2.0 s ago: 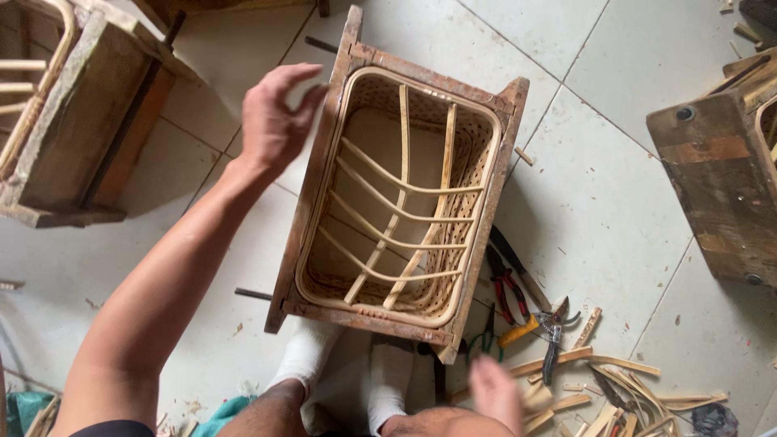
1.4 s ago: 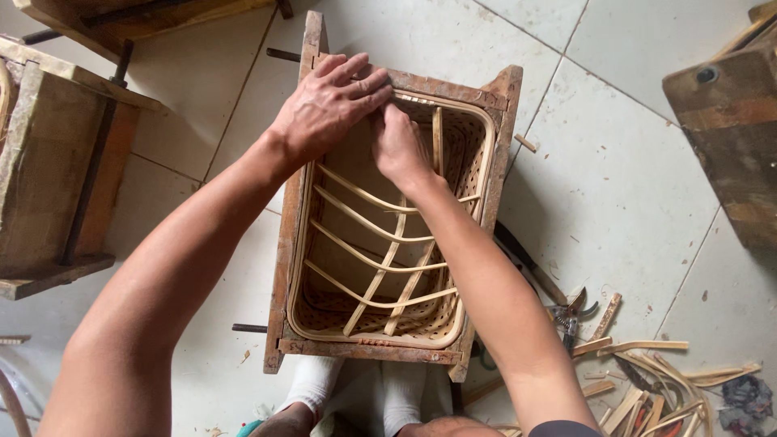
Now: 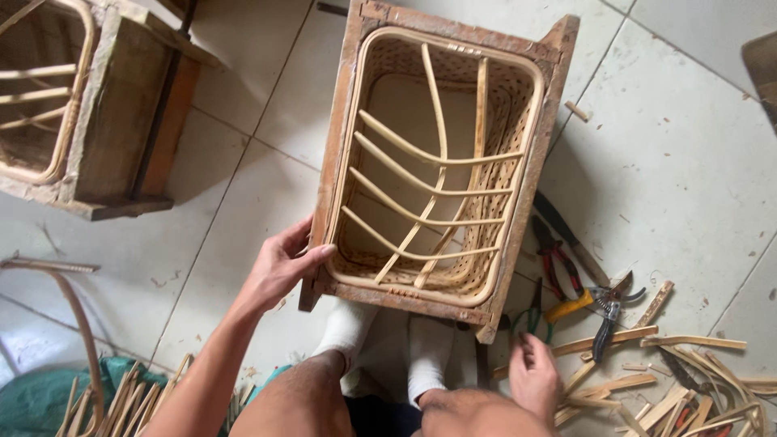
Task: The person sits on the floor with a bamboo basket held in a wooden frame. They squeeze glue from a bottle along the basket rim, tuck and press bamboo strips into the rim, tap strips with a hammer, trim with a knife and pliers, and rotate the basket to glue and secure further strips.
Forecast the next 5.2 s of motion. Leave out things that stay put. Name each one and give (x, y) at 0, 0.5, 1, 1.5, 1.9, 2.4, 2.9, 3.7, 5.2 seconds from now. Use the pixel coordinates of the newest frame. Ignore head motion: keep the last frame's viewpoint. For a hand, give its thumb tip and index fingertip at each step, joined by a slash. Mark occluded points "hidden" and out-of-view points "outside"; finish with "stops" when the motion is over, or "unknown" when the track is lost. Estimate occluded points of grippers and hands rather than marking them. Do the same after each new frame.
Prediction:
dark hammer: (481, 356) (485, 349) (354, 307) (270, 219) (312, 149) (608, 366) (512, 323) (493, 347) (493, 347)
red and black pliers: (554, 256) (554, 256) (554, 256) (554, 256) (554, 256) (554, 256) (554, 256) (610, 256) (485, 114)
left hand: (329, 246)/(320, 207) (328, 270)/(319, 235) (341, 290)/(314, 232) (336, 295)/(316, 240) (330, 294)/(315, 240) (347, 315)/(329, 270) (362, 307)/(361, 274) (345, 183)/(340, 158) (421, 39)/(431, 16)
right hand: (514, 340)/(523, 332) (448, 387)/(443, 374) (444, 314)/(440, 279) (376, 238)/(367, 201) (378, 172)/(368, 137) (575, 344)/(586, 330) (496, 322)/(508, 312) (598, 279)/(581, 282) (488, 128)/(476, 122)

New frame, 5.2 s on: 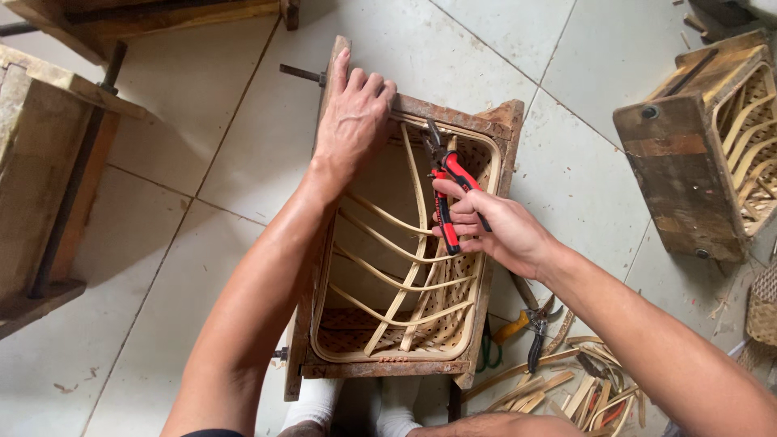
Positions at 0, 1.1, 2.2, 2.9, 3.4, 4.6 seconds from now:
red and black pliers: (448, 180) (495, 191) (545, 195) (522, 207) stops
long bamboo strip: (438, 261) (438, 261) (438, 261) (428, 255) (431, 268) (459, 233)
left hand: (376, 101)/(385, 82) (391, 134)/(421, 85) (355, 92)/(362, 70) (404, 142)/(439, 119) (397, 124)/(423, 118) (289, 289)/(270, 251)
right hand: (459, 198)/(437, 184) (501, 225)/(473, 207) (535, 225)/(525, 229) (424, 167)/(421, 169) (422, 153)/(421, 145) (481, 308)/(495, 281)

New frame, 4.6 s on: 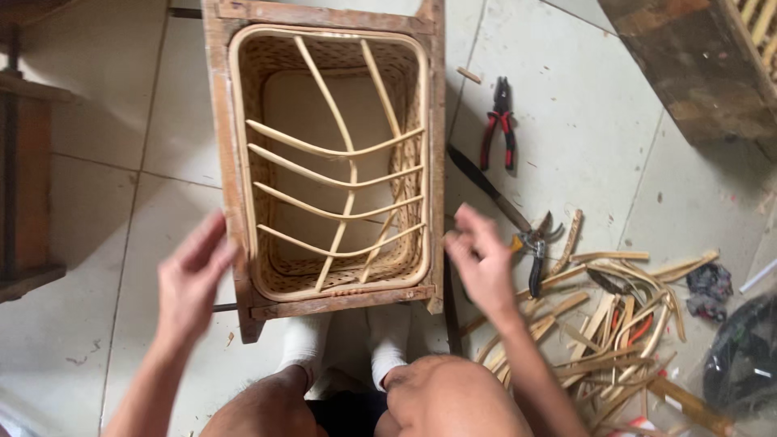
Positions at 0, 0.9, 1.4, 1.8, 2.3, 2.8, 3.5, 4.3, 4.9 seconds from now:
dark hammer: (450, 295) (447, 269) (465, 312) (358, 305) (212, 212) (200, 54) (462, 272) (440, 299) (440, 299)
glue bottle with red cap: hidden hidden hidden hidden hidden hidden hidden (439, 184) (397, 60)
left hand: (231, 235)/(212, 203) (282, 316)/(311, 287) (282, 296)/(258, 263) (239, 268)/(244, 244) (244, 267)/(252, 244) (268, 272)/(246, 248) (226, 279)/(230, 263) (237, 285)/(231, 267) (257, 52)/outside
right hand: (448, 228)/(460, 197) (439, 287)/(453, 277) (475, 330)/(472, 320) (401, 317)/(386, 289) (298, 222)/(291, 211) (322, 121)/(314, 107) (457, 292)/(467, 278) (434, 187)/(435, 167) (397, 87)/(402, 38)

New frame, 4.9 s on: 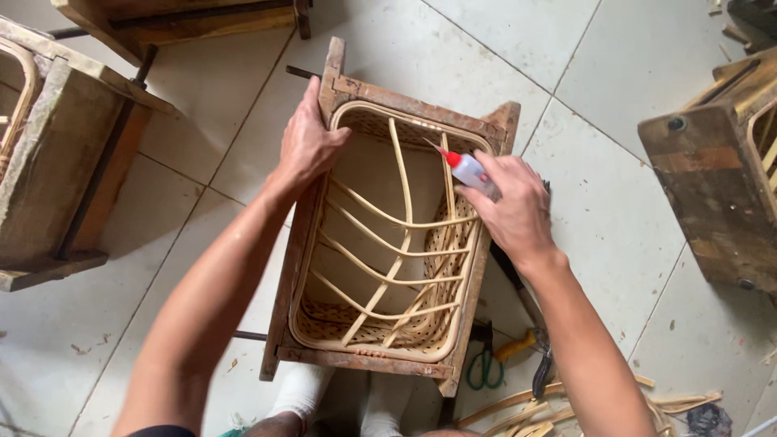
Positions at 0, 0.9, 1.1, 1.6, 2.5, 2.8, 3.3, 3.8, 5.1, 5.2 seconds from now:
glue bottle with red cap: (469, 171) (428, 125) (424, 123) (446, 135) (470, 139) (493, 146) (498, 149) (517, 156) (492, 240) (489, 262)
left hand: (346, 130)/(314, 75) (351, 134)/(319, 85) (350, 134)/(319, 84) (350, 134)/(318, 84) (344, 133)/(324, 82) (342, 135)/(329, 85) (337, 136)/(320, 84) (337, 136)/(320, 85) stops
right hand: (462, 191)/(477, 156) (432, 142)/(437, 109) (432, 141)/(434, 106) (449, 150)/(454, 122) (473, 150)/(480, 128) (495, 155)/(502, 136) (497, 158)/(507, 139) (519, 165)/(527, 148) (499, 239)/(482, 244) (497, 257)/(479, 259)

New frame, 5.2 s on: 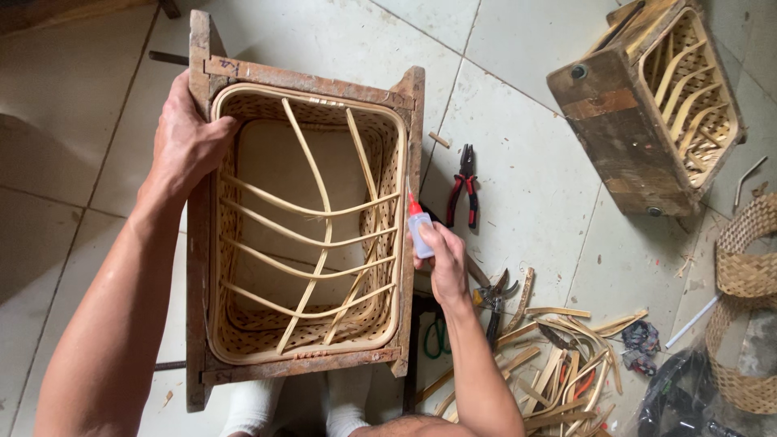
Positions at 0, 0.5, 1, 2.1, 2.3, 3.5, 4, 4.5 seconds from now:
glue bottle with red cap: (420, 232) (413, 244) (403, 266) (399, 360) (385, 360) (399, 349) (406, 357) (411, 363)
left hand: (227, 118)/(200, 73) (228, 117)/(205, 75) (228, 123)/(199, 89) (219, 351)/(197, 320) (276, 339)/(281, 309) (203, 342)/(152, 303) (222, 337)/(197, 303) (252, 371)/(197, 320)
right hand: (425, 225)/(411, 230) (418, 243)/(406, 254) (410, 265)/(399, 276) (400, 359)/(392, 360) (381, 374)/(384, 353) (400, 349)/(394, 353) (409, 355)/(398, 361) (406, 376)/(415, 346)

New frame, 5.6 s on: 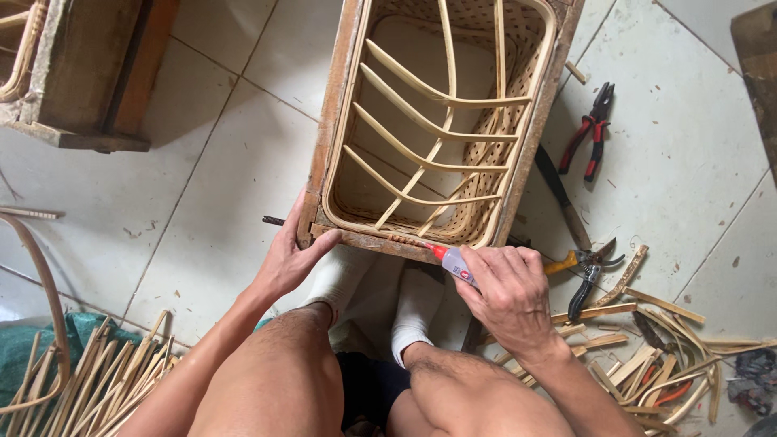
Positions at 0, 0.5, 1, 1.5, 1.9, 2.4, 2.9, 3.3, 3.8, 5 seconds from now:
glue bottle with red cap: (456, 263) (438, 260) (431, 255) (398, 242) (398, 151) (352, 136) (380, 84) (366, 84) (389, 15) outside
left hand: (339, 237)/(309, 182) (342, 230)/(311, 180) (340, 231)/(313, 181) (334, 226)/(316, 182) (319, 205)/(319, 177) (324, 201)/(322, 182) (321, 204)/(321, 179) (321, 206)/(321, 179) (319, 209)/(320, 179) (316, 212)/(318, 178)
right hand: (461, 278)/(465, 247) (442, 274)/(446, 242) (432, 267)/(433, 236) (402, 257)/(401, 226) (412, 151)/(396, 125) (370, 129)/(348, 113) (394, 75)/(379, 61) (383, 73)/(364, 59) outside outside

